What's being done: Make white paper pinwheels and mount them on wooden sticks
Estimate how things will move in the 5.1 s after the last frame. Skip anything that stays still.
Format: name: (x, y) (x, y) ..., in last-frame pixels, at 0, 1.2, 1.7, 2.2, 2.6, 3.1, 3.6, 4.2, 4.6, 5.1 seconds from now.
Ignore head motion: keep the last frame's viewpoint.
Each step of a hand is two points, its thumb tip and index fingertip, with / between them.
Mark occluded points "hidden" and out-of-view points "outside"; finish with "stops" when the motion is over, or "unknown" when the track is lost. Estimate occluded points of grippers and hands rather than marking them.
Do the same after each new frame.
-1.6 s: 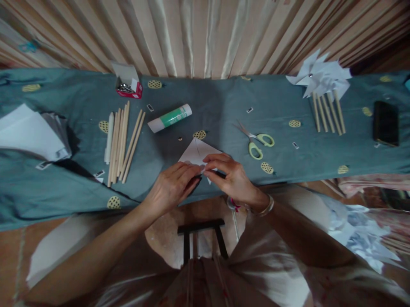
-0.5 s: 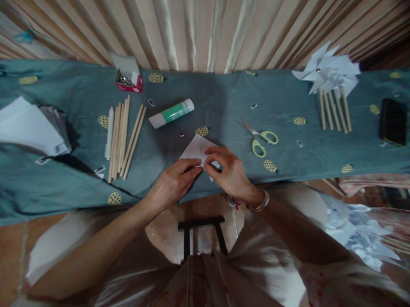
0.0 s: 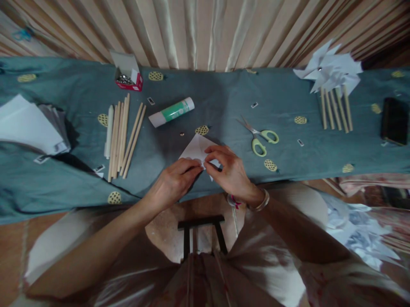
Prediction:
left hand: (200, 174)/(203, 170) (199, 174)/(205, 171) (200, 174)/(205, 171) (182, 164)/(187, 162) (201, 176)/(202, 172) (198, 176)/(198, 175) (196, 183)/(197, 182) (196, 186)/(202, 181) stops
right hand: (208, 162)/(205, 165) (208, 166)/(195, 163) (215, 163)/(202, 152) (220, 161)/(212, 154) (217, 163)/(208, 157) (220, 171)/(208, 162) (206, 173)/(204, 175) (206, 171)/(205, 175) (205, 168)/(205, 172) (205, 167)/(205, 172)

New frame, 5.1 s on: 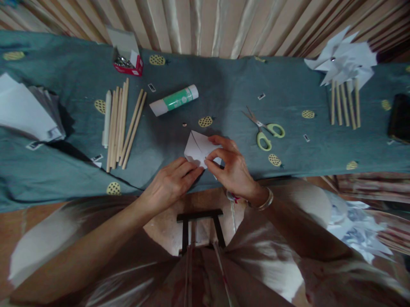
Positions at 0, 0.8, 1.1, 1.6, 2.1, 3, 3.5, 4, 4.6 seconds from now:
left hand: (196, 176)/(203, 171) (199, 174)/(205, 172) (199, 174)/(204, 171) (199, 174)/(205, 171) (199, 174)/(204, 172) (191, 166)/(194, 162) (201, 175)/(204, 169) (202, 173)/(204, 167) (195, 171)/(195, 171)
right hand: (207, 159)/(207, 164) (206, 160)/(206, 163) (205, 159)/(207, 163) (205, 160)/(201, 160) (210, 167)/(195, 160) (223, 152)/(214, 147) (215, 164)/(209, 160) (210, 148)/(208, 132) (221, 169)/(210, 158)

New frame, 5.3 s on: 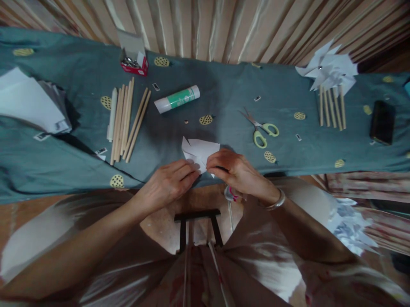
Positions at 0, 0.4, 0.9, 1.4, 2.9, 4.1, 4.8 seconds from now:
left hand: (193, 179)/(200, 175) (195, 182)/(204, 175) (195, 182)/(204, 177) (195, 179)/(202, 174) (197, 176)/(201, 173) (199, 175)/(199, 174) (193, 170)/(196, 166)
right hand: (207, 169)/(206, 174) (203, 165)/(206, 171) (204, 162)/(202, 167) (202, 161)/(200, 166) (202, 164)/(198, 168) (203, 166)/(192, 167) (222, 149)/(213, 147)

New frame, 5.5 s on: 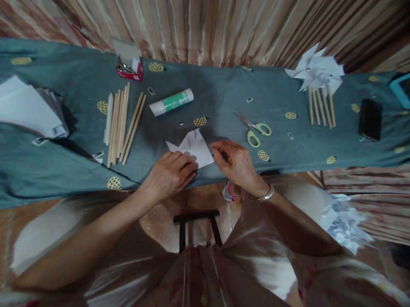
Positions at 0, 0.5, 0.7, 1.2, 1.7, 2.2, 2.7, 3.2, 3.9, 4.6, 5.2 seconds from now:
white paper pinwheel: (192, 153) (189, 151) (188, 153) (182, 158) stops
left hand: (194, 172)/(196, 167) (187, 170)/(190, 168) (185, 171)/(188, 170) (186, 175)/(186, 174) (186, 174)/(189, 172) (187, 174)/(188, 173) (185, 175)/(187, 175) (185, 177)/(186, 177) (182, 179)/(189, 173) stops
right hand: (215, 151)/(207, 150) (208, 149)/(202, 143) (203, 150)/(199, 148) (196, 164)/(190, 162) (206, 161)/(196, 158) (217, 158)/(207, 160) (205, 170)/(195, 166) (195, 163)/(193, 167) (188, 160)/(187, 165) (188, 160)/(188, 164) (189, 164)/(183, 165)

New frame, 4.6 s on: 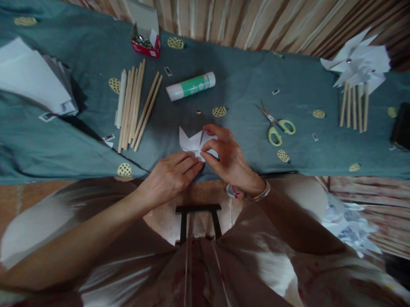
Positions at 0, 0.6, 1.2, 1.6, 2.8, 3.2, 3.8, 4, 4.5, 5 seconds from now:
right hand: (203, 152)/(202, 156) (204, 156)/(197, 157) (208, 156)/(196, 155) (209, 157)/(194, 155) (213, 146)/(210, 145) (214, 152)/(205, 150) (213, 154)/(203, 152) (213, 154)/(202, 153) (213, 154)/(203, 152) (212, 154)/(204, 145)

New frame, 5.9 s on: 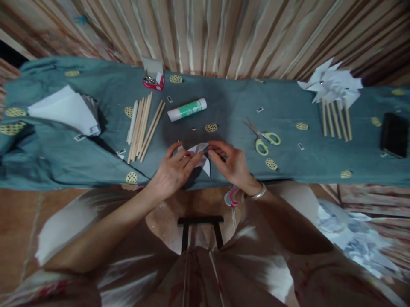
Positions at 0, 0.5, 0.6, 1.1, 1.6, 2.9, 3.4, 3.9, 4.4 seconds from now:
white paper pinwheel: (197, 157) (199, 152) (199, 151) (204, 155) (210, 146) (208, 149) stops
left hand: (190, 164)/(205, 156) (190, 156)/(205, 140) (189, 155)/(206, 138) (196, 161)/(221, 147) (198, 161)/(206, 134) (208, 148)/(201, 153) (207, 150)/(203, 144) (203, 152)/(202, 149) (205, 151)/(201, 153)
right hand: (209, 152)/(206, 145) (210, 145)/(209, 141) (208, 146)/(208, 141) (205, 153)/(203, 147) (211, 146)/(211, 143) (207, 150)/(210, 136) stops

